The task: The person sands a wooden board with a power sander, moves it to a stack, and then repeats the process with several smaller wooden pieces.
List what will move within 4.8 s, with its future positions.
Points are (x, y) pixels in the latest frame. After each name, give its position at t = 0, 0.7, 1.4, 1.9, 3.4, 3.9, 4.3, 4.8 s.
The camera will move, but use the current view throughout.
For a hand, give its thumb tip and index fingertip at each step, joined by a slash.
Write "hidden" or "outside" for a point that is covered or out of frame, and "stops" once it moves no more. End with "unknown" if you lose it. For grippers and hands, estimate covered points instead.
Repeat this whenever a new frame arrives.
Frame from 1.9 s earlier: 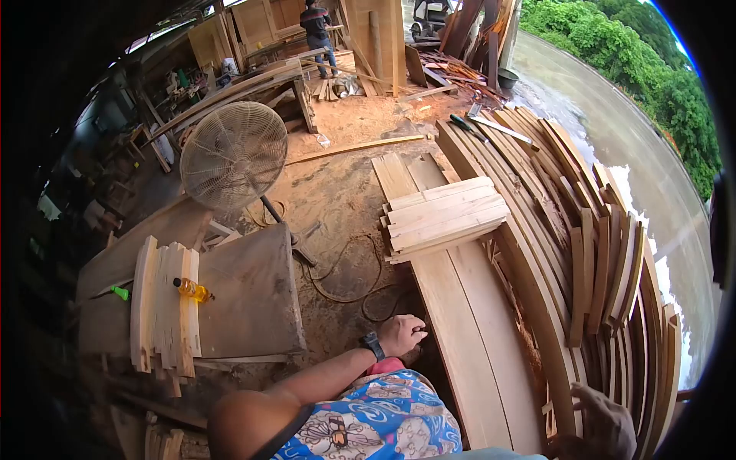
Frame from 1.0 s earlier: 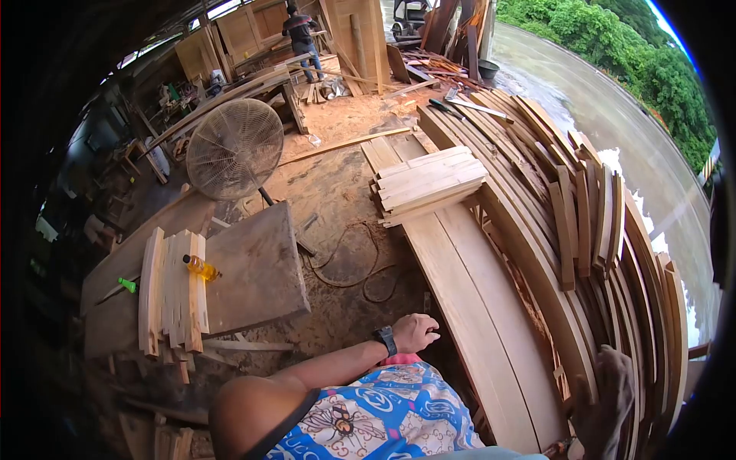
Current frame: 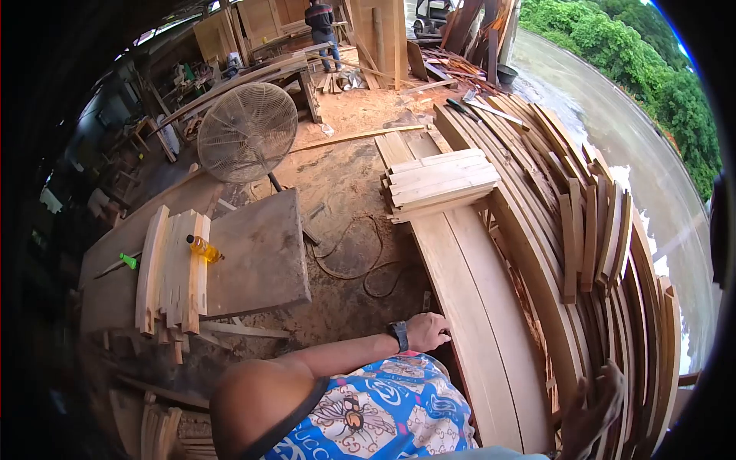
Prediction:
left hand: (449, 335)/(447, 327) (446, 339)/(444, 330) (445, 332)/(443, 325) (439, 329)/(437, 321) (446, 322)/(445, 314) (446, 322)/(442, 318) (456, 322)/(455, 317) (468, 332)/(467, 323)
right hand: (577, 404)/(601, 380) (594, 389)/(617, 361) (640, 391)/(660, 366) (513, 349)/(512, 337) (504, 338)/(498, 331) (555, 371)/(527, 337) (498, 347)/(512, 332) (503, 354)/(509, 366)

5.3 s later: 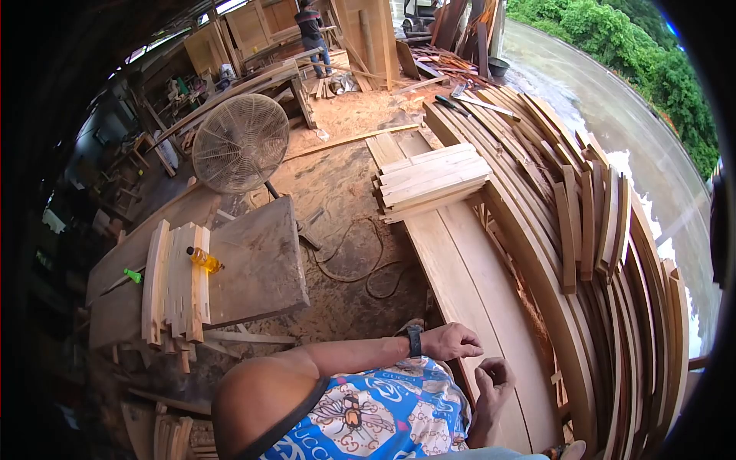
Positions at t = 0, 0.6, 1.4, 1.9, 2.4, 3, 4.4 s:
left hand: (479, 347)/(477, 344) (479, 373)/(473, 372) (454, 430)/(448, 430) (466, 422)/(465, 404) (461, 440)/(456, 425) (468, 418)/(467, 405) (461, 432)/(478, 433)
right hand: (482, 367)/(483, 367) (482, 386)/(499, 347) (511, 410)/(484, 400) (497, 426)/(493, 400) (512, 418)/(491, 403) (492, 420)/(488, 399) (498, 418)/(478, 408)

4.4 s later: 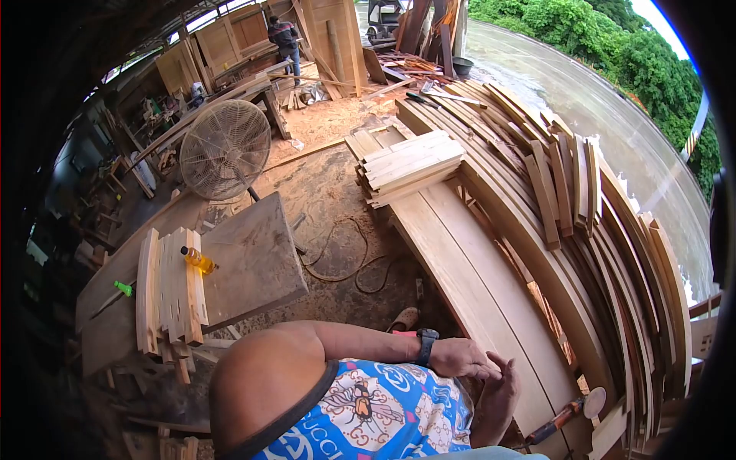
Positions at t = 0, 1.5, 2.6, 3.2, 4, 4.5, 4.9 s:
left hand: (485, 375)/(502, 374) (484, 369)/(478, 366) (482, 369)/(473, 364) stops
right hand: (517, 357)/(494, 354) (499, 354)/(487, 349) (497, 353)/(488, 349) (495, 354)/(489, 349) (493, 354)/(487, 349) stops

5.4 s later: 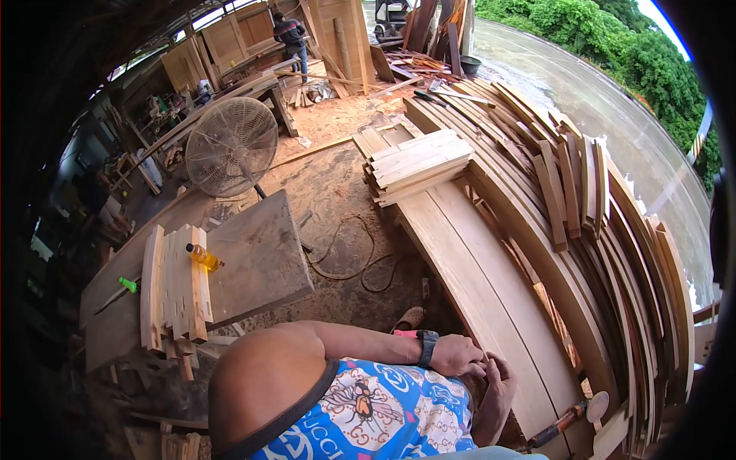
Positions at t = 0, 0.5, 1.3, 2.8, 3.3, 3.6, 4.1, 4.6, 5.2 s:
left hand: (482, 372)/(469, 362) (482, 373)/(467, 364) (481, 372)/(468, 363) (488, 374)/(498, 371) (486, 374)/(486, 371) (486, 374)/(489, 372) (484, 370)/(479, 366) (491, 369)/(489, 368) (483, 342)/(475, 337)
right hand: (493, 358)/(487, 353) (492, 359)/(486, 354) (490, 358)/(486, 354) (507, 357)/(493, 353) (503, 358)/(491, 353) (503, 358)/(492, 354) (501, 356)/(489, 351) (505, 355)/(497, 348) (515, 321)/(509, 321)

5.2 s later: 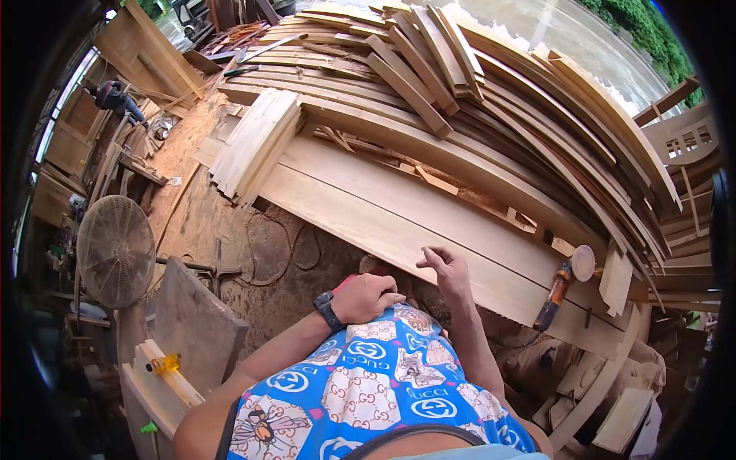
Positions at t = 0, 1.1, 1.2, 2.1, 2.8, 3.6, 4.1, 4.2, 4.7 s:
orange and black power sander: (561, 287) (561, 287) (561, 287) (561, 287) (516, 263) (475, 277) (465, 270) (467, 267) (467, 264)
short narrow wooden slat: hidden (405, 107) (409, 128) (436, 231) stops
left hand: (401, 295)/(391, 293) (357, 178)/(355, 174) (366, 171)/(365, 165) (394, 230)/(389, 226) (482, 287)/(478, 259) (405, 283)/(426, 275) (399, 278)/(420, 275) (400, 280)/(421, 278) (369, 210)/(371, 197)
right hand: (427, 247)/(423, 247) (431, 129)/(436, 129) (443, 151)/(445, 151) (526, 256)/(543, 250) (500, 252)/(502, 253) (483, 261)/(478, 243) (471, 244)/(466, 242) (469, 242)/(466, 240) (446, 245)/(452, 248)

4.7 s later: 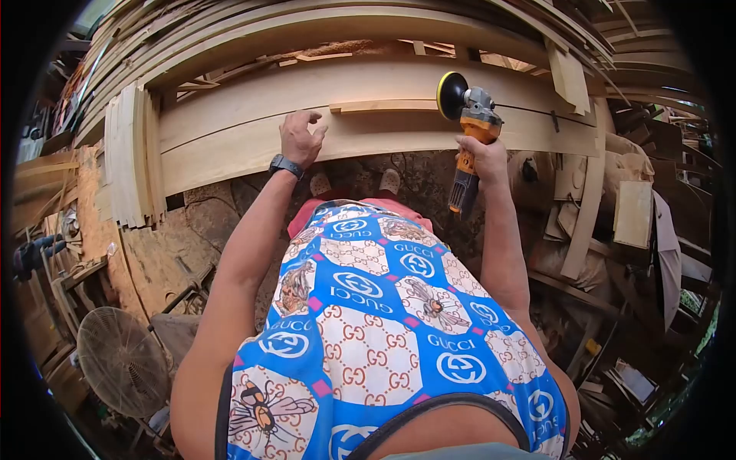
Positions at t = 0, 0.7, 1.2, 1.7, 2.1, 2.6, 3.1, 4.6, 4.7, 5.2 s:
orange and black power sander: (474, 136) (340, 116) (333, 112) (449, 112) (507, 121) (539, 130) (548, 122) (556, 143) (554, 144) (545, 143)
left hand: (331, 129)/(322, 112) (330, 110)/(335, 103) (329, 109)/(335, 103) (327, 108)/(334, 100) (325, 109)/(332, 98) (391, 106)/(391, 73) (409, 103)/(408, 83) (398, 117)/(414, 101) stops
right hand: (461, 134)/(465, 133) (374, 141)/(391, 127) (375, 139)/(394, 125) (445, 146)/(461, 137) (491, 142)/(502, 143) (510, 138)/(518, 144) (503, 126)/(512, 130) (512, 143)/(522, 147) (510, 145)/(521, 149) (506, 148)/(519, 149)

